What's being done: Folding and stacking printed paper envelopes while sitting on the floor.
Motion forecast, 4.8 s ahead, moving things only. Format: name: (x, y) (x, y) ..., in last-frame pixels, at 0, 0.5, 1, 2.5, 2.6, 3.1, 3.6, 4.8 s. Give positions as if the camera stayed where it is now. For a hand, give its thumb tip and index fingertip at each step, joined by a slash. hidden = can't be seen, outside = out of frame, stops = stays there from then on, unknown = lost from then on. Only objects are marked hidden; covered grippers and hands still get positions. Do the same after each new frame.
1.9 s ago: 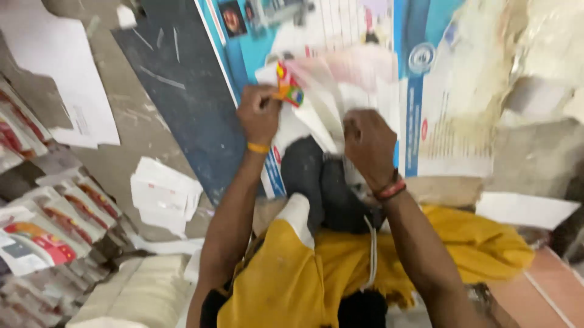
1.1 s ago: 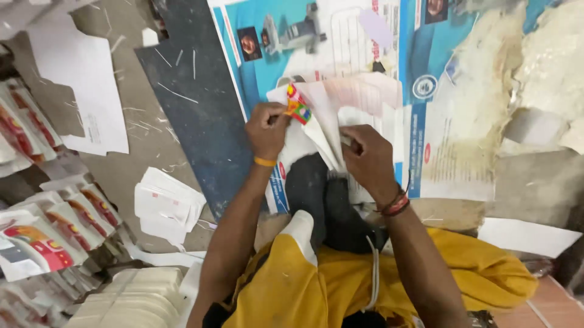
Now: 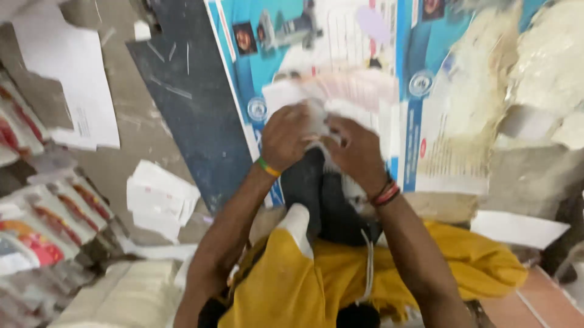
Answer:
stack of printed envelope blanks: (333, 109) (325, 106) (314, 118) (303, 116) (313, 134) (340, 162) (309, 187) (317, 210)
left hand: (312, 126)/(309, 108) (333, 144)/(320, 89) (331, 150)/(310, 98) (302, 135)/(274, 76) (285, 132)/(266, 56) (287, 204)/(316, 172) (267, 165)/(286, 161) (304, 211)/(304, 195)
right hand: (328, 137)/(331, 123) (374, 179)/(372, 170) (342, 114)/(337, 111) (324, 152)/(345, 146) (327, 166)/(346, 154) (372, 142)/(378, 122) (360, 160)/(321, 161) (394, 142)/(370, 160)

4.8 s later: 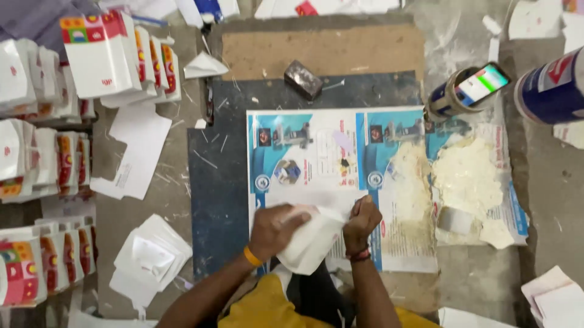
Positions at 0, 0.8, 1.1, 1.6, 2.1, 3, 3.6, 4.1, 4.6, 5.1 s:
stack of printed envelope blanks: (312, 237) (283, 216) (311, 214) (341, 218) (307, 200) (317, 213) (313, 211) (308, 213) (303, 210) (328, 214)
left hand: (306, 218)/(307, 210) (271, 213)/(272, 202) (296, 251)/(315, 243) (299, 234)/(322, 220) (289, 212)/(279, 170) (289, 189)/(300, 189) (281, 191)/(292, 186) (278, 190)/(295, 190) (272, 199)/(287, 195) (308, 214)/(312, 200)
right hand: (368, 200)/(352, 213) (309, 208)/(315, 198) (341, 185)/(334, 175) (407, 186)/(392, 211) (353, 200)/(332, 186) (363, 204)/(328, 191) (358, 196)/(323, 185) (354, 196)/(319, 195) (310, 223)/(311, 206) (351, 215)/(354, 207)

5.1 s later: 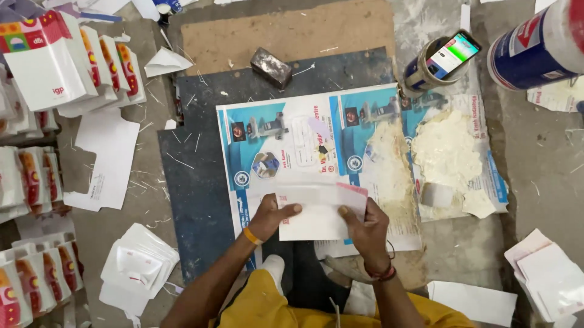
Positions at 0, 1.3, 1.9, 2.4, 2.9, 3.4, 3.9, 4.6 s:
stack of printed envelope blanks: (319, 210) (311, 220) (317, 186) (345, 182) (339, 175) (338, 181) (348, 186) (355, 175)
left hand: (300, 212)/(303, 197) (296, 224)/(299, 213) (305, 194)/(309, 186) (323, 183)/(321, 163) (326, 209)/(342, 165) (329, 217)/(347, 173) (332, 217)/(356, 173) (332, 205)/(358, 161)
right hand: (342, 210)/(344, 202) (324, 212)/(361, 182) (340, 195)/(329, 182) (347, 197)/(353, 190) (361, 183)/(365, 181) (351, 173)/(359, 176) (364, 183)/(375, 200) (346, 176)/(350, 180)

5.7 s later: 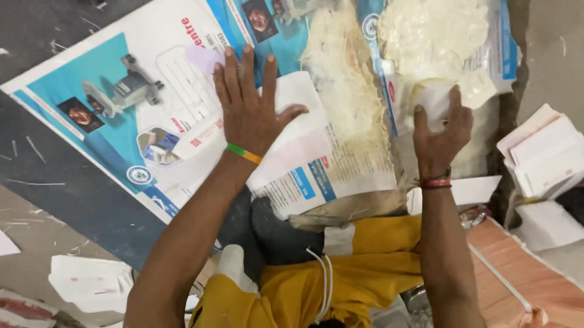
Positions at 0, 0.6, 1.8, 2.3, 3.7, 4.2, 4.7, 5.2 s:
stack of printed envelope blanks: (278, 128) (252, 135) (236, 129) (243, 121) (250, 126) (249, 140) (271, 140) (295, 154)
translucent plastic glue spreader: (433, 100) (251, 140) (195, 130) (234, 106) (251, 114) (200, 137) (428, 126) (436, 207)
left hand: (302, 105)/(267, 49) (275, 152)/(226, 104) (277, 158)/(218, 105) (278, 158)/(218, 103) (281, 146)/(214, 90) (272, 139)/(218, 101) (260, 125)/(231, 90) (254, 129)/(240, 117)
right hand: (421, 110)/(455, 89) (304, 132)/(319, 92) (281, 133)/(254, 118) (301, 125)/(286, 98) (297, 130)/(294, 102) (260, 127)/(274, 97) (433, 120)/(457, 113) (254, 189)/(260, 173)

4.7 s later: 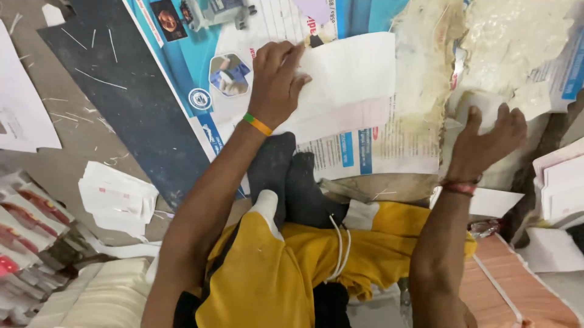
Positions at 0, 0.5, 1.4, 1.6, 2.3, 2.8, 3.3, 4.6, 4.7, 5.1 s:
stack of printed envelope blanks: (333, 89) (350, 109) (341, 127) (341, 127) (329, 104) (347, 113) (348, 142) (296, 122) (298, 121) (290, 112)
smaller stack of envelope blanks: hidden (299, 102) (254, 112) (220, 110) (130, 99) stops
left hand: (313, 85)/(298, 42) (306, 88)/(295, 74) (204, 152)/(211, 134) (178, 138)/(181, 126) (314, 109)/(323, 92) (323, 113)/(328, 87) (297, 153)/(300, 123) (277, 139)/(284, 125) (276, 130)/(284, 118) (269, 135)/(279, 115)
right hand: (476, 114)/(502, 109) (292, 147)/(299, 134) (268, 138)/(275, 129) (261, 133)/(271, 131) (357, 135)/(364, 123) (352, 133)/(369, 118) (364, 146)/(373, 142) (342, 114)/(345, 100) (340, 115)/(355, 95) (335, 118)/(345, 99)

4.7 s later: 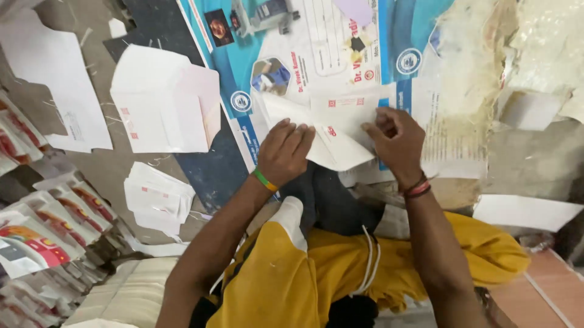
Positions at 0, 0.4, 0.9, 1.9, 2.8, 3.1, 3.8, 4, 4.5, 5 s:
stack of printed envelope blanks: (328, 128) (321, 118) (316, 119) (310, 119) (307, 135) (307, 121) (304, 131) (306, 130) (304, 115) (316, 121)
left hand: (303, 137)/(312, 125) (295, 142)/(306, 121) (297, 133)/(302, 119) (293, 137)/(296, 121) (290, 147)/(294, 133) (286, 136)/(290, 122) (292, 145)/(290, 133) (293, 143)/(289, 132) (287, 129)/(284, 118) (300, 131)/(296, 124)
right hand: (371, 122)/(388, 101) (365, 125)/(377, 105) (363, 120)/(373, 103) (348, 118)/(361, 99) (358, 132)/(359, 97) (349, 118)/(353, 99) (350, 125)/(366, 103) (346, 130)/(362, 99) (346, 104)/(356, 95) (347, 112)/(354, 93)

